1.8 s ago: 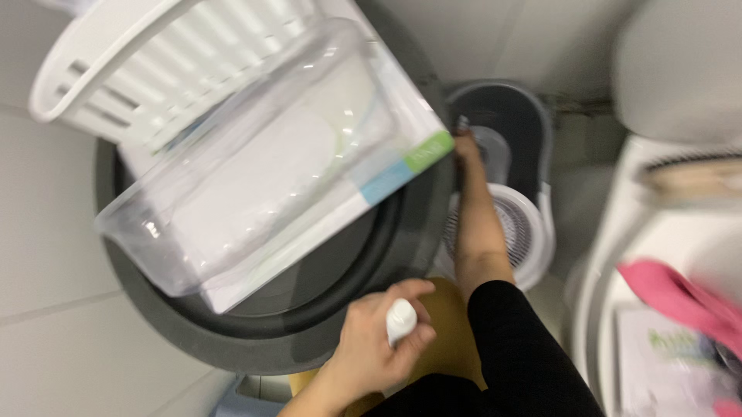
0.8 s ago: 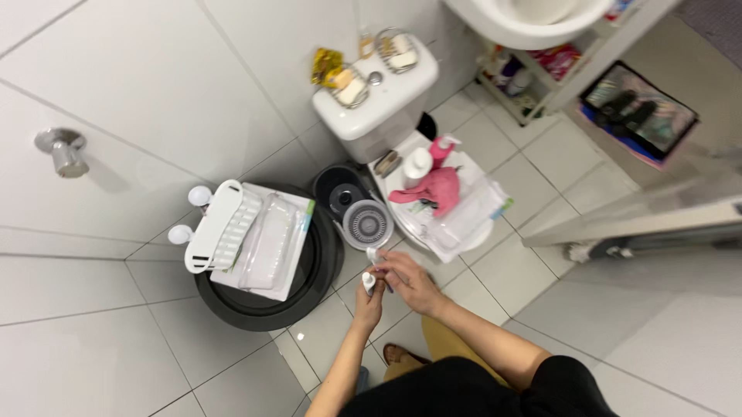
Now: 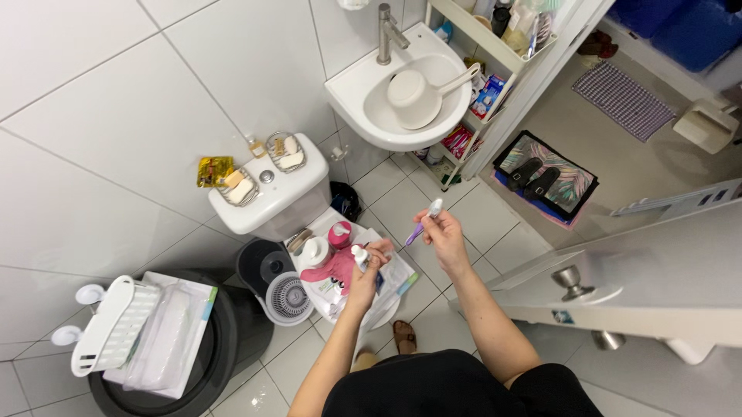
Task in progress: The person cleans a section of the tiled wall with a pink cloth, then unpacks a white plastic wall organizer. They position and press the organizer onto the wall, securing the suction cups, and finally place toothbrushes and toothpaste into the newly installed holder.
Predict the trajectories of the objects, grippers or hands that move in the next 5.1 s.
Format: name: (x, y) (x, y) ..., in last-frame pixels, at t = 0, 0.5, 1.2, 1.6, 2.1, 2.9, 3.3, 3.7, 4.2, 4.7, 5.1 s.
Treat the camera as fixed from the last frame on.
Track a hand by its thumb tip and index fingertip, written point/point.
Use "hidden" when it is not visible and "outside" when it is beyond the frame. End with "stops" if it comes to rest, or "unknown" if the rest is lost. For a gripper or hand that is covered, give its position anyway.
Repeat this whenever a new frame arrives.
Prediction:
purple and white toothbrush: (422, 224) (438, 102) outside outside outside hidden hidden hidden hidden hidden hidden
small red and blue Colgate toothpaste tube: (362, 258) (367, 201) outside outside outside hidden hidden hidden hidden hidden hidden
left hand: (375, 256)/(383, 261) (382, 211)/(378, 191) outside outside outside unknown
right hand: (424, 219)/(420, 218) (438, 134)/(431, 134) outside outside outside unknown

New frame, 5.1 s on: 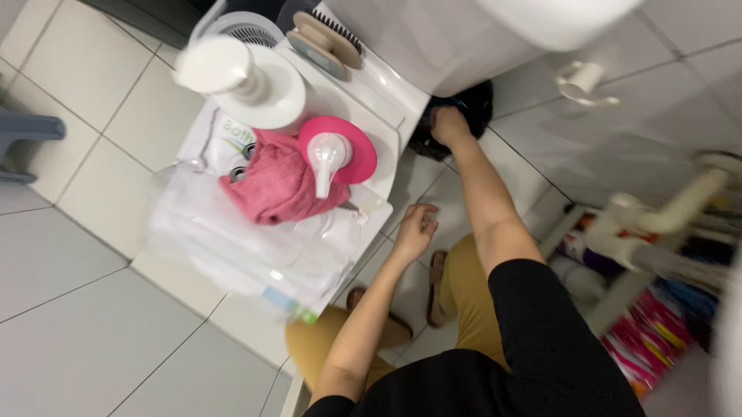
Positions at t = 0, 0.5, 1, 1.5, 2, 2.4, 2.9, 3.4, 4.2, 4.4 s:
small red and blue Colgate toothpaste tube: hidden hidden hidden (468, 139) (443, 265) outside outside outside outside outside
left hand: (435, 222)/(434, 210) (431, 222)/(432, 213) (433, 214)/(434, 205) (447, 234)/(450, 224) (436, 320)/(472, 287) outside outside outside outside outside
right hand: (439, 126)/(434, 121) (430, 115)/(429, 109) (461, 109)/(461, 99) (482, 156)/(493, 142) (458, 277)/(469, 260) outside outside outside outside outside

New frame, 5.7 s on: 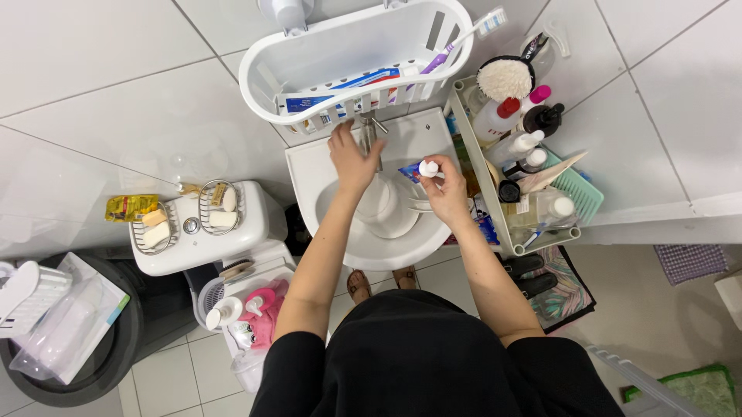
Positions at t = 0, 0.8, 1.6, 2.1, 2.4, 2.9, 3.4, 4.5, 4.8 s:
small red and blue Colgate toothpaste tube: (419, 171) (419, 176) (417, 135) (370, 40) (360, 47) (358, 48) (359, 48) (361, 46) (364, 44)
large blue, white and red Unique toothpaste tube: (342, 96) (342, 96) (342, 96) (342, 96) (357, 90) (354, 86) (349, 86) (354, 83) (357, 81)
metal faucet handle: (373, 124) (372, 120) (362, 114) stops
left hand: (381, 144)/(351, 124) (383, 135)/(364, 113) (357, 174)/(355, 163) (311, 98)/(300, 103) (346, 87)/(307, 107) (347, 81)/(324, 100) (333, 81)/(318, 86) (343, 73)/(330, 93) (345, 75)/(331, 102)
right hand: (420, 177)/(425, 161) (424, 181)/(424, 161) (439, 147)/(451, 119) (387, 50)/(383, 12) (376, 49)/(372, 11) (371, 47)/(367, 11) (369, 45)/(367, 11) (373, 42)/(371, 7) (377, 41)/(375, 7)

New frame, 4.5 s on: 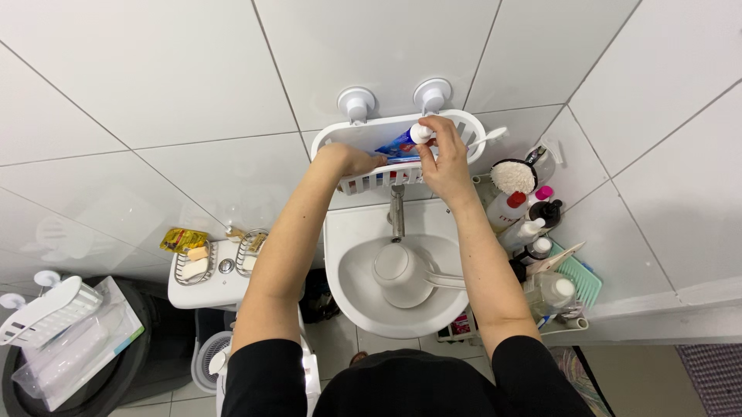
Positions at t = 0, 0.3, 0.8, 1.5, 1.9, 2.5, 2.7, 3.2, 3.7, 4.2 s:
small red and blue Colgate toothpaste tube: (405, 142) (407, 142) (407, 143) (411, 144) (408, 144) (408, 144) (408, 144) (396, 141) (312, 174) (316, 159)
large blue, white and red Unique toothpaste tube: (397, 169) (399, 168) (398, 168) (394, 163) (386, 163) (397, 166) (398, 166) (382, 165) stops
orange toothbrush: hidden hidden hidden hidden hidden hidden hidden (333, 159) (279, 157) (283, 143)
left hand: (388, 160)/(374, 172) (389, 162)/(373, 179) (390, 161)/(374, 176) (376, 163)/(369, 170) (344, 161)/(349, 160) (388, 162)/(374, 172) (388, 159)/(374, 176) (317, 152)/(328, 148) (295, 151)/(287, 128) (329, 251)/(324, 244)
right hand: (418, 143)/(421, 121) (420, 143)/(423, 121) (422, 143)/(426, 120) (425, 144)/(429, 122) (425, 142)/(426, 121) (424, 143)/(425, 122) (424, 144)/(425, 122) (411, 139)/(410, 117) (326, 187)/(313, 146) (406, 255)/(409, 246)

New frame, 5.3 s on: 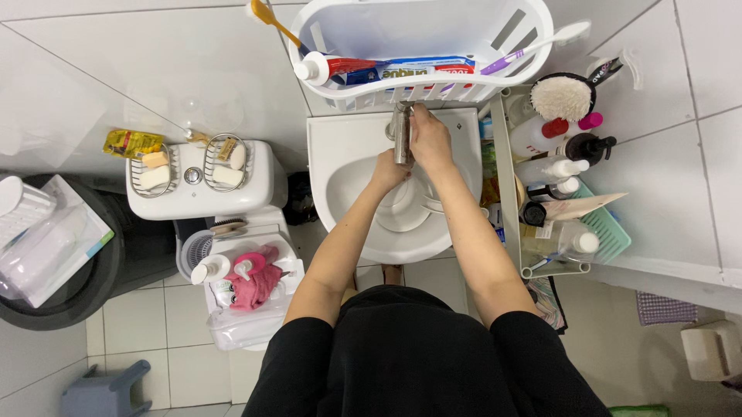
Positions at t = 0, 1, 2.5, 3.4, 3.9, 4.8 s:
metal faucet handle: (407, 110) (428, 115) (425, 108) (410, 99) stops
left hand: (412, 159)/(410, 163) (397, 176)/(397, 175) (381, 187)/(380, 184) (386, 228)/(379, 233) (398, 258)/(398, 246) (316, 379)/(300, 371)
right hand: (413, 117)/(415, 109) (405, 163)/(408, 172) (407, 140)/(428, 120) (393, 214)/(406, 219) (388, 230)/(389, 224) (318, 376)/(283, 368)

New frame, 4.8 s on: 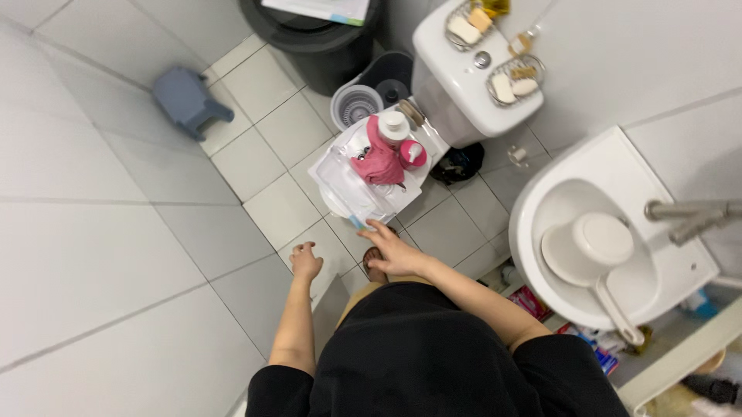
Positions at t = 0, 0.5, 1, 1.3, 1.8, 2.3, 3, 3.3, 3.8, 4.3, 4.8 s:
pink cloth: (378, 160) (378, 160) (378, 160) (378, 160) (378, 160) (378, 160) (378, 160) (378, 160) (368, 93) (330, 44) outside
left hand: (318, 259)/(313, 240) (282, 214)/(269, 201) (211, 135)/(206, 122) (209, 84)/(207, 72) (195, 65)/(195, 55) (207, 9)/outside outside (249, 5)/(262, 6) (251, 50)/(261, 52) (313, 41)/(321, 40) outside
right hand: (371, 266)/(357, 232) (327, 202)/(314, 177) (259, 101)/(258, 88) (198, 68)/(199, 55) (202, 45)/(204, 35) outside (268, 42)/(278, 42) (304, 82)/(310, 87) (353, 111)/(363, 116) (345, 84)/(345, 78) outside

